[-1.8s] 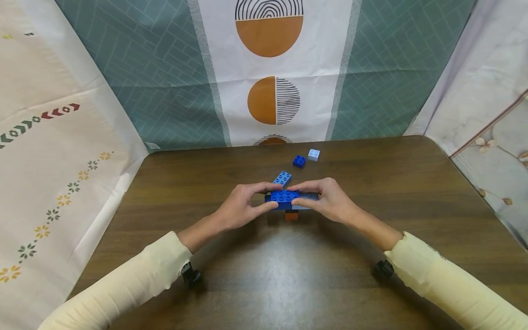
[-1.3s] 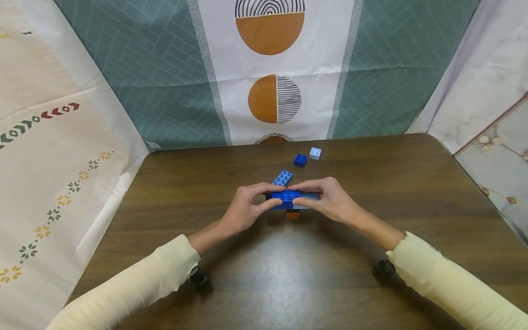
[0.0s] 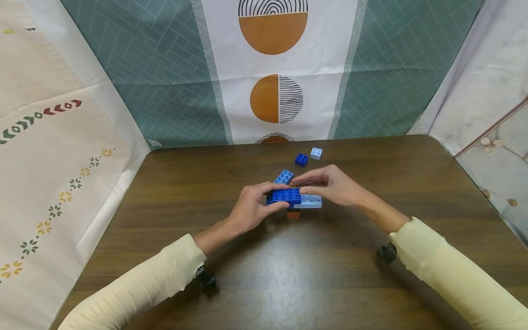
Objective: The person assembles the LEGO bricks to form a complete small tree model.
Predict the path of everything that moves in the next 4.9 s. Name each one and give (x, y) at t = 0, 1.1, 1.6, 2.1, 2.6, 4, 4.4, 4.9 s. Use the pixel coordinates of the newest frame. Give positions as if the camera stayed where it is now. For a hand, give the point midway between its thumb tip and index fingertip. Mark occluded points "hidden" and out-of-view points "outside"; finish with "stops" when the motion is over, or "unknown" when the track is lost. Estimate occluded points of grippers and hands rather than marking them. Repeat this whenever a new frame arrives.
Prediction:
small dark blue square brick: (301, 159) (301, 159) (301, 160) (301, 165) (307, 174) (310, 194) stops
right hand: (295, 187) (302, 153) (299, 157) (299, 162) (304, 171) (305, 193) (304, 194) (300, 194)

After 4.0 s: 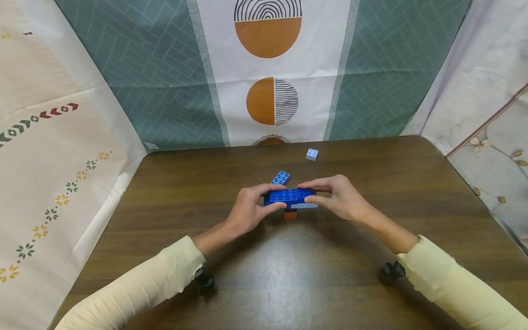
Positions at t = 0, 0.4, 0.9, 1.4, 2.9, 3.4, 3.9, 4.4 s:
left hand: (283, 197) (283, 197) (283, 197) (283, 196) (277, 178) stops

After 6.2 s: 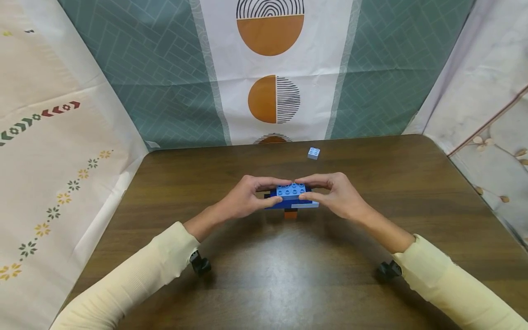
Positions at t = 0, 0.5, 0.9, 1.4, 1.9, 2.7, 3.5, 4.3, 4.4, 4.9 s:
small pale blue square brick: (314, 153) (314, 153) (314, 153) (314, 153) (314, 153) (314, 153) (313, 153) (309, 154) (307, 155) (300, 167)
right hand: (296, 190) (296, 190) (296, 191) (296, 190) (296, 190) (316, 143) (313, 150) (308, 151) (306, 153) (299, 165)

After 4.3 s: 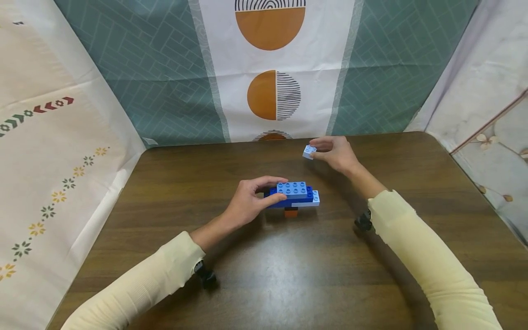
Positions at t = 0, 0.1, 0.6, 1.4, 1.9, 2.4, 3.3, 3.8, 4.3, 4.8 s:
small pale blue square brick: (309, 152) (307, 153) (301, 166) (292, 183) (292, 185) (292, 185) (291, 185) (291, 185) (291, 184) (289, 171)
left hand: (284, 189) (284, 189) (283, 189) (283, 190) (283, 190) (285, 184) (283, 183) (269, 190) (266, 202) (265, 196)
right hand: (309, 149) (307, 150) (300, 163) (292, 182) (291, 184) (291, 186) (290, 184) (308, 189) (314, 199) (313, 192)

